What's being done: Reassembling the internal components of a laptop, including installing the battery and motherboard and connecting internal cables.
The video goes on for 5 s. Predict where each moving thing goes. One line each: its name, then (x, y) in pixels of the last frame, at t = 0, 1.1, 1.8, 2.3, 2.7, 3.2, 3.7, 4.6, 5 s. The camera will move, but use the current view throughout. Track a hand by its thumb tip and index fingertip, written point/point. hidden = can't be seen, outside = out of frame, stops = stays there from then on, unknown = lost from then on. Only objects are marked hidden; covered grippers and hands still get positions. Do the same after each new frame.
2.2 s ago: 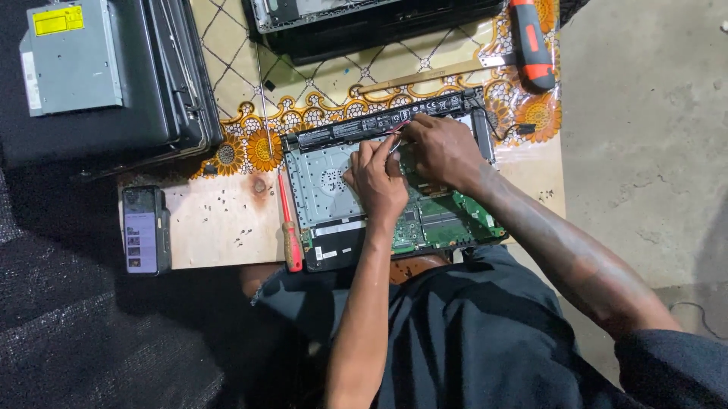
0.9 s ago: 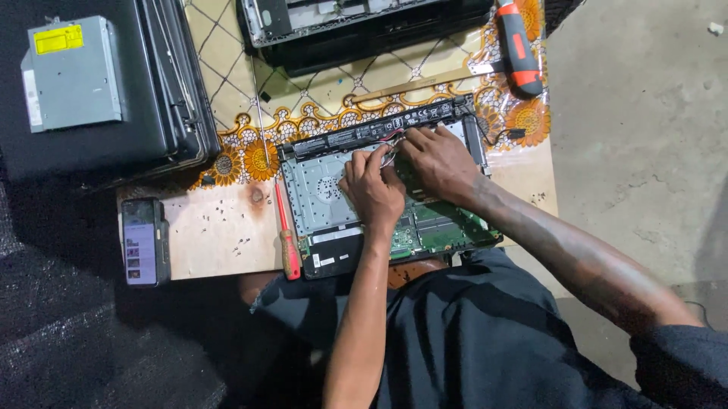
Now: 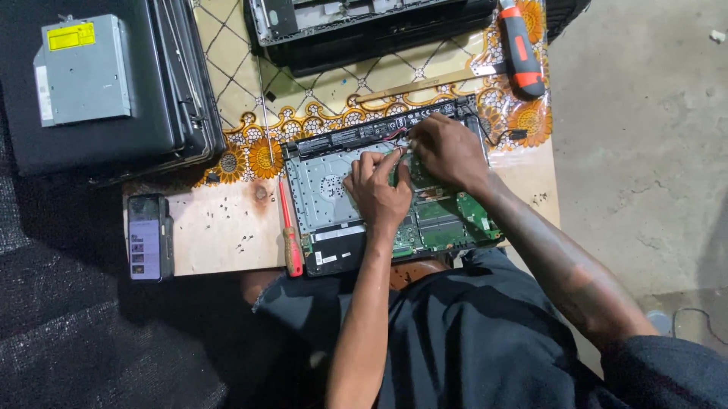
right hand: (415, 147)/(412, 140) (539, 127)/(546, 120) outside (470, 184)/(468, 190) (421, 145)/(416, 138) (411, 145)/(413, 144) (413, 146)/(412, 144) (412, 147)/(414, 144) (411, 155)/(413, 151)

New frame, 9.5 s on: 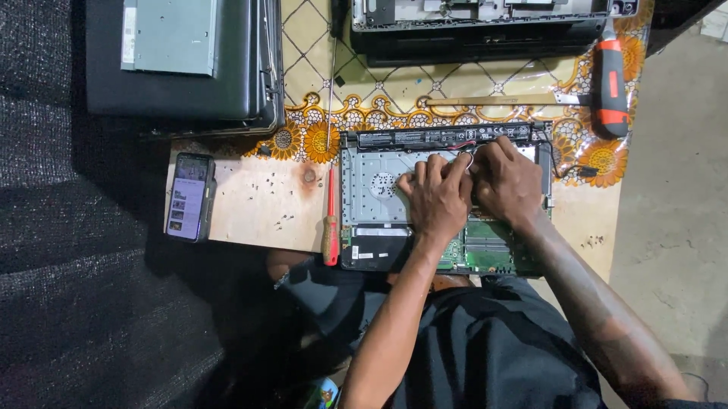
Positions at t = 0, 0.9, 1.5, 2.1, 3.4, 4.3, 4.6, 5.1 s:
right hand: (474, 165)/(479, 165) (477, 167)/(479, 161) (477, 164)/(480, 168) (501, 175)/(491, 166) (494, 171)/(495, 149) (487, 165)/(490, 157) stops

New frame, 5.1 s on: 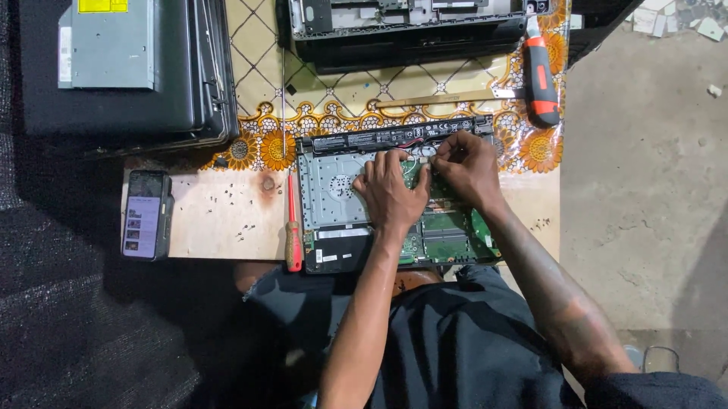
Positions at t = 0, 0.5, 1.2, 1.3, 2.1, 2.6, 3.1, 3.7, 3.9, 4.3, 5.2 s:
black power jack cable: (478, 134) (478, 131) (468, 132) (468, 132) (480, 136) (478, 137) (492, 133) (491, 137) (490, 137) (485, 138) (474, 137)
left hand: (424, 171)/(406, 160) (424, 172)/(406, 161) (414, 176)/(406, 163) (413, 179)/(405, 156) (416, 181)/(417, 143) (437, 182)/(442, 142) (439, 182)/(437, 144) (442, 183)/(437, 145) (442, 177)/(437, 144) stops
right hand: (436, 163)/(438, 156) (434, 159)/(441, 153) (439, 153)/(439, 145) (444, 143)/(436, 134) (485, 145)/(482, 129) (474, 147)/(473, 145) (491, 162)/(488, 156) (493, 162)/(492, 155) (493, 162)/(491, 156) (457, 151)/(457, 150) (447, 161)/(454, 145)

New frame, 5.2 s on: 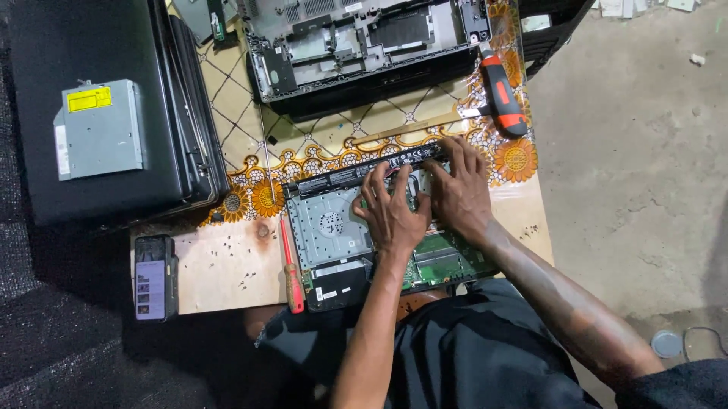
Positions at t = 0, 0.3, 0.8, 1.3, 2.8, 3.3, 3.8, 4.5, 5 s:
red screwdriver: (291, 268) (291, 268) (291, 268) (291, 268) (267, 293) (494, 156) (472, 161) (448, 135) (467, 143)
right hand: (424, 183)/(427, 168) (431, 174)/(426, 171) (429, 176)/(426, 170) (434, 172)/(426, 169) (278, 333)/(249, 325) (471, 157)/(485, 144) (451, 159)/(463, 148) (436, 138)/(441, 133) (449, 143)/(453, 141)

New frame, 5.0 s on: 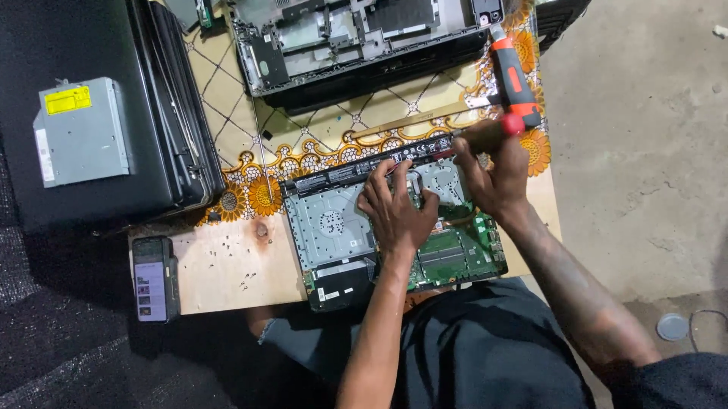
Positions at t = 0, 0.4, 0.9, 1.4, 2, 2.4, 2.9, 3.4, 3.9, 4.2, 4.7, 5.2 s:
red screwdriver: (477, 140) (481, 165) (458, 117) (484, 165) (465, 176) (474, 187) (466, 185) (457, 186) (463, 190) (469, 185) (452, 191) (452, 186)
left hand: (421, 197)/(409, 168) (425, 198)/(411, 169) (417, 188)/(409, 166) (407, 174)/(402, 163) (407, 172)/(400, 162) (408, 174)/(400, 164) (406, 173)/(402, 164) (405, 173)/(400, 166) (401, 177)/(399, 164) (400, 176)/(398, 162) (400, 192)/(401, 181) (401, 191)/(401, 173)
right hand: (457, 142)/(462, 139) (454, 165)/(467, 154) (444, 119)/(453, 112) (454, 163)/(466, 154) (442, 175)/(452, 168) (446, 186)/(458, 179) (439, 186)/(453, 178) (435, 188)/(445, 180) (439, 189)/(451, 183) (445, 184)/(457, 177) (427, 190)/(439, 180) (429, 188)/(441, 178)

